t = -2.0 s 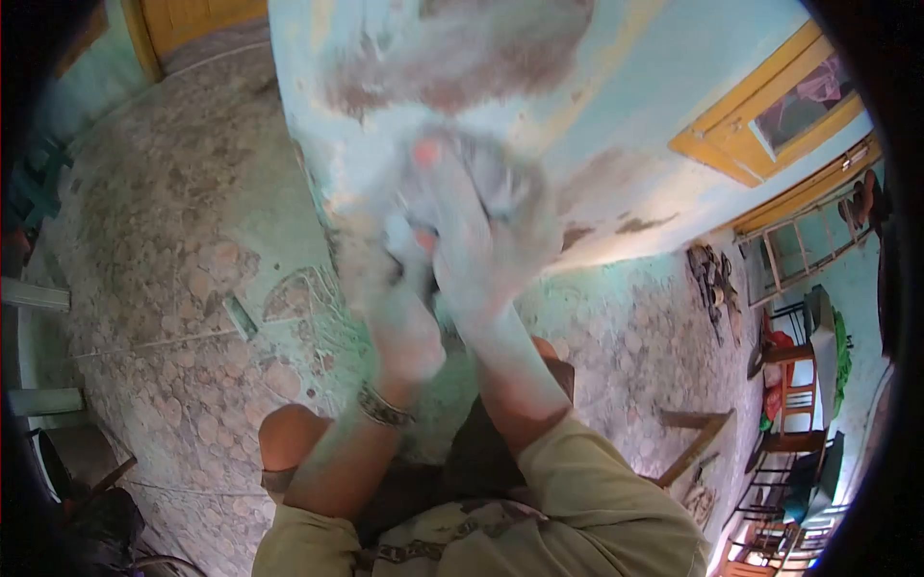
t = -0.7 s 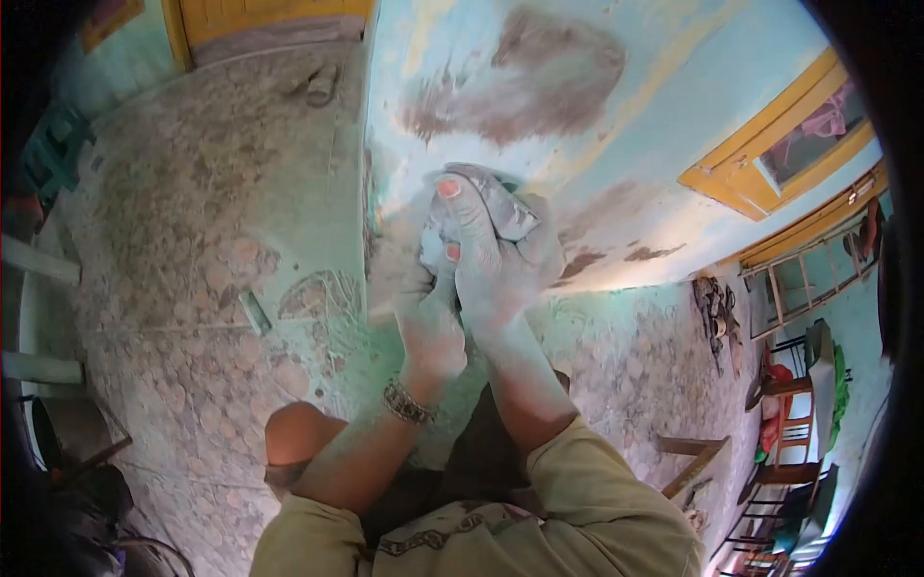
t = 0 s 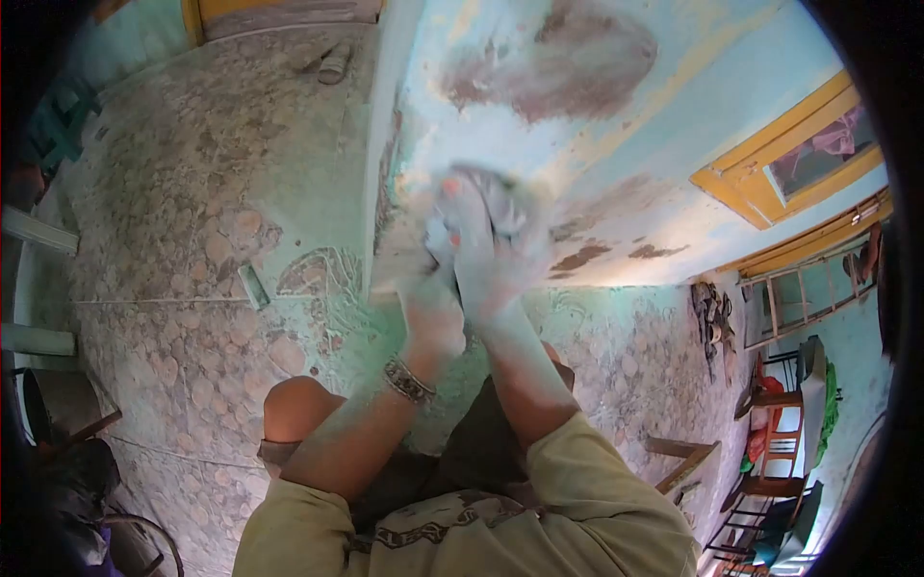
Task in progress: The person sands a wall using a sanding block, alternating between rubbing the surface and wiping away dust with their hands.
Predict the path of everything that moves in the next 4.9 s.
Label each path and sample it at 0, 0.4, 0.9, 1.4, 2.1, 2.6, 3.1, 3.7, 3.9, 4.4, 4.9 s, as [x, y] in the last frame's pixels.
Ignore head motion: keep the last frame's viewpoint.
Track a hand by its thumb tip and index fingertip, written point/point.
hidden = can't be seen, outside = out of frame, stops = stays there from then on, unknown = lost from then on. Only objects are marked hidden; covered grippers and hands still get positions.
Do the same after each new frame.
dusty gray sanding pad: [481, 206] [464, 220] [464, 192] [459, 216] [493, 220] [508, 196] [522, 173] [519, 184] [515, 186] [528, 165] [476, 212]
left hand: [447, 240]/[464, 237] [440, 241]/[450, 228] [430, 225]/[443, 216] [435, 235]/[438, 217] [460, 245]/[463, 240] [438, 226]/[440, 211] [409, 252]/[410, 242] [375, 243]/[379, 234] [370, 233]/[365, 212] [395, 212]/[351, 133] [340, 212]/[309, 155]
right hand: [450, 182]/[485, 185] [435, 195]/[466, 208] [442, 170]/[457, 170] [431, 183]/[456, 186] [511, 218]/[540, 210] [475, 222]/[492, 184] [456, 194]/[499, 146] [443, 202]/[483, 155] [451, 203]/[500, 159] [445, 187]/[498, 141] [402, 225]/[433, 192]

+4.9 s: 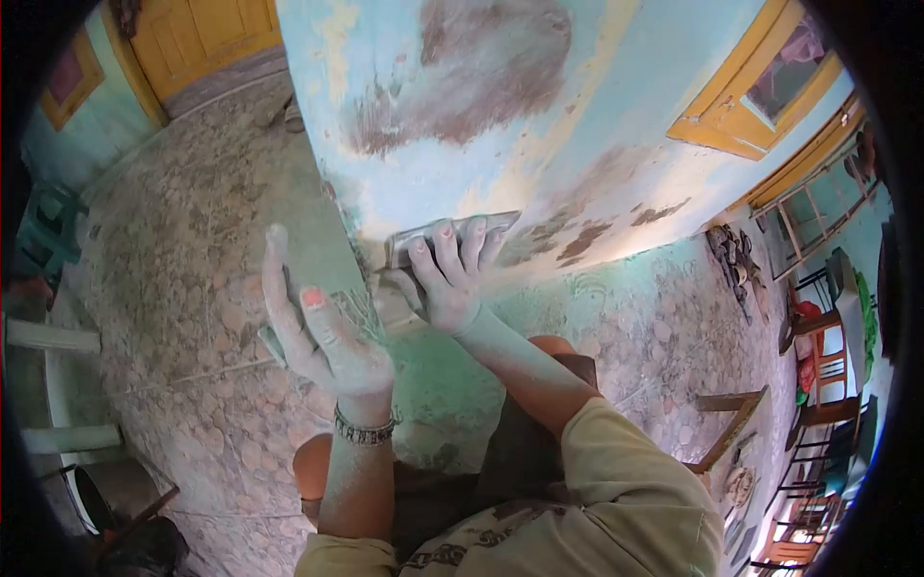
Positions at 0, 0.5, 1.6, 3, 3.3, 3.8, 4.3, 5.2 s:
dusty gray sanding pad: [452, 237] [470, 178] [486, 200] [487, 298] [491, 296] [481, 309] [473, 312] [482, 286]
left hand: [305, 290]/[266, 240] [320, 305]/[298, 250] [513, 300]/[496, 250] [465, 273]/[445, 227] [464, 275]/[449, 235] [460, 288]/[440, 246] [463, 292]/[450, 248] [460, 295]/[461, 254]
right hand: [385, 267]/[402, 230] [403, 224]/[424, 185] [455, 244]/[480, 218] [475, 295]/[483, 276] [489, 300]/[496, 284] [471, 308]/[475, 295] [480, 318]/[483, 309] [509, 280]/[503, 280]

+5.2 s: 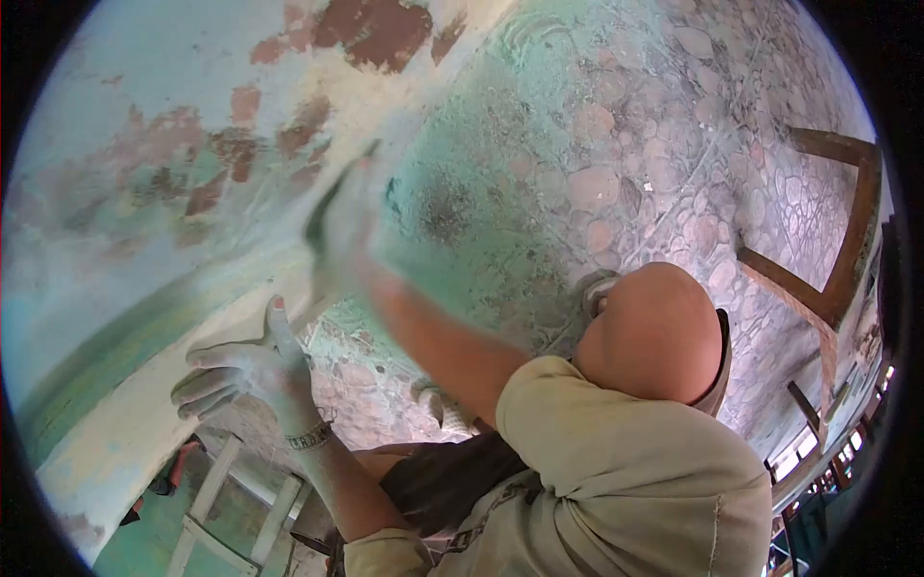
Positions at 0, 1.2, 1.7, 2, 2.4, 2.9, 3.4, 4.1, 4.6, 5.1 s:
dusty gray sanding pad: [339, 202] [341, 194] [326, 194] [305, 200] [325, 192] [359, 150] [345, 173] [348, 166] [353, 175] [388, 259]
left hand: [285, 296]/[184, 362] [290, 297]/[186, 354] [297, 312]/[206, 337] [296, 315]/[213, 336] [296, 320]/[214, 333] [304, 356]/[235, 349] [324, 314]/[242, 314] [326, 285]/[253, 305] [346, 291]/[255, 285] [392, 263]/[402, 255]
right hand: [358, 166]/[371, 152] [357, 152]/[364, 167] [354, 140]/[350, 154] [360, 141]/[345, 148] [370, 141]/[348, 153] [317, 134]/[379, 133] [347, 128]/[397, 118] [348, 123]/[402, 109] [343, 169]/[379, 136] [402, 230]/[381, 215]

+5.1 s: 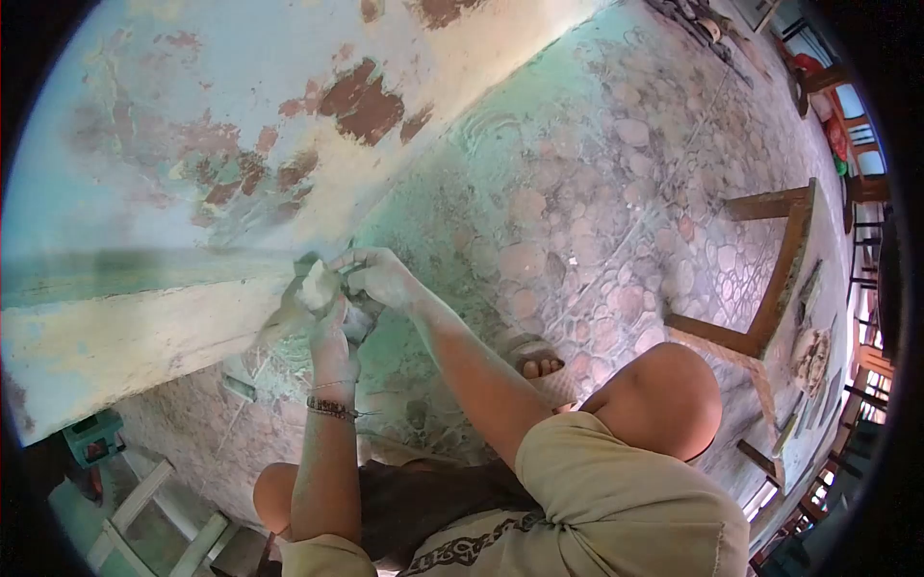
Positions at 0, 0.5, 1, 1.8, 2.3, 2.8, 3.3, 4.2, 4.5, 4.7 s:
dusty gray sanding pad: [338, 293] [337, 345] [342, 335] [354, 337] [323, 369] [319, 383] [320, 376] [331, 356] [326, 361] [322, 363]
left hand: [341, 296]/[350, 293] [342, 340]/[344, 331] [350, 345]/[349, 339] [361, 346]/[367, 336] [333, 372]/[336, 360] [327, 391]/[328, 379] [327, 384]/[328, 375] [337, 364]/[343, 363] [329, 365]/[334, 359] [328, 368]/[331, 361]
right hand: [353, 271]/[339, 257] [515, 109]/[532, 96] [411, 184]/[417, 162] [557, 57]/[551, 60] [390, 188]/[416, 175] [397, 182]/[423, 153] [371, 246]/[370, 234] [409, 165]/[425, 158] [391, 101]/[409, 112] [350, 61]/[394, 66]

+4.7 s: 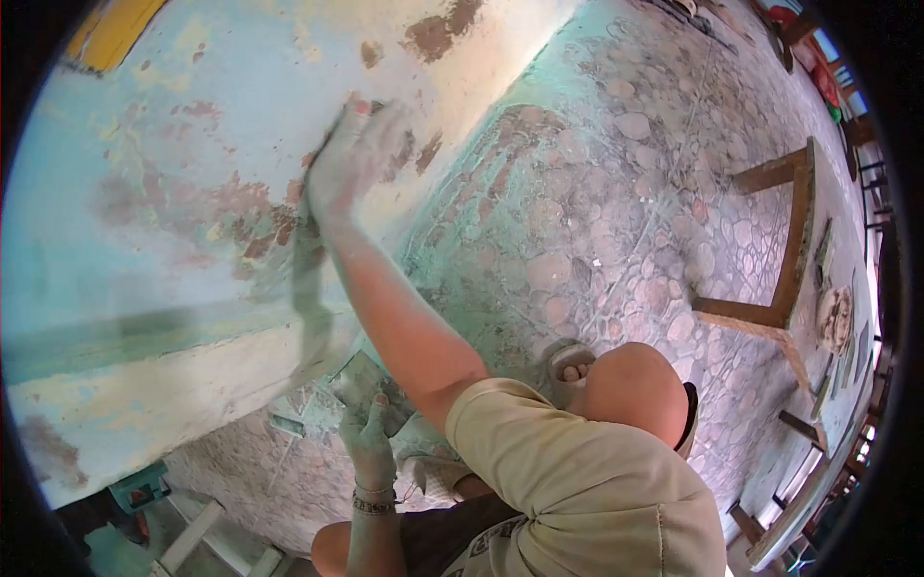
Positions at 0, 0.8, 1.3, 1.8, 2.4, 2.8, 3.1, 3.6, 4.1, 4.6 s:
dusty gray sanding pad: [372, 392] [369, 401] [352, 403] [345, 403] [350, 394] [354, 391] [329, 410] [304, 432] [310, 423] [287, 429]
left hand: [379, 396]/[381, 390] [371, 403]/[373, 396] [357, 408]/[361, 410] [353, 408]/[358, 410] [364, 403]/[369, 408] [362, 400]/[362, 386] [338, 416]/[339, 399] [312, 435]/[317, 424] [312, 423]/[326, 425] [289, 434]/[305, 431]
right hand: [360, 107]/[400, 104] [334, 150]/[376, 113] [339, 227]/[363, 187] [401, 258]/[407, 233] [410, 267]/[416, 257] [442, 278]/[430, 283] [385, 246]/[375, 237] [341, 202]/[369, 186] [315, 221]/[348, 183] [394, 278]/[395, 256]

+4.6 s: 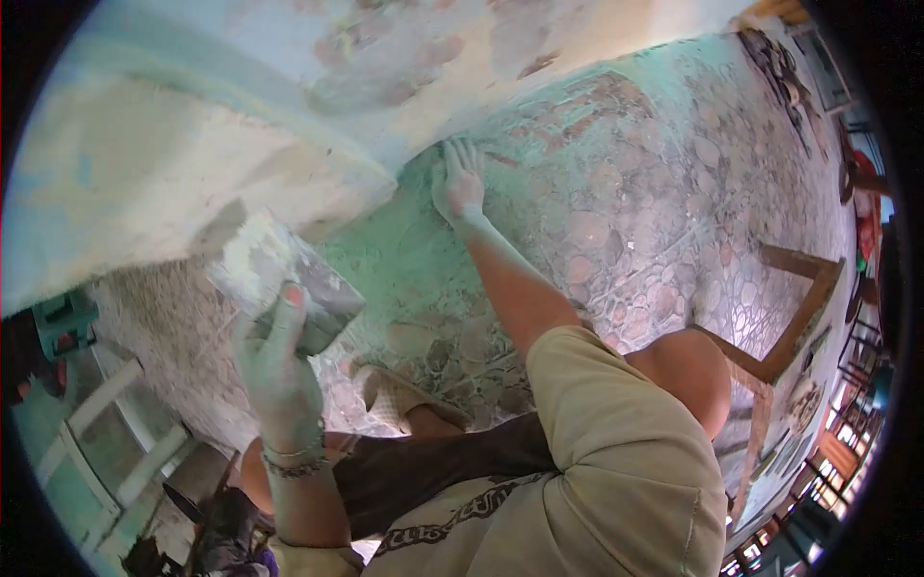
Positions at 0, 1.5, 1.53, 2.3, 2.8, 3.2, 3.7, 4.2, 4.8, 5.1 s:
dusty gray sanding pad: [286, 280] [186, 359] [186, 360] [431, 222] [447, 230] [454, 216] [445, 216] [452, 213] [434, 221] [445, 214]
left hand: [288, 288]/[308, 291] [192, 372]/[195, 355] [192, 371]/[194, 353] [377, 241]/[327, 255] [352, 231]/[322, 244] [349, 236]/[334, 239] [345, 244]/[342, 248] [193, 297]/[201, 299] [112, 330]/[103, 298] [85, 361]/[73, 322]
right hand: [439, 165]/[450, 144] [339, 266]/[337, 238] [339, 266]/[336, 239] [433, 192]/[433, 183] [448, 193]/[445, 188] [453, 181]/[453, 173] [444, 179]/[441, 173] [447, 180]/[437, 177] [428, 183]/[417, 183] [442, 179]/[430, 175]

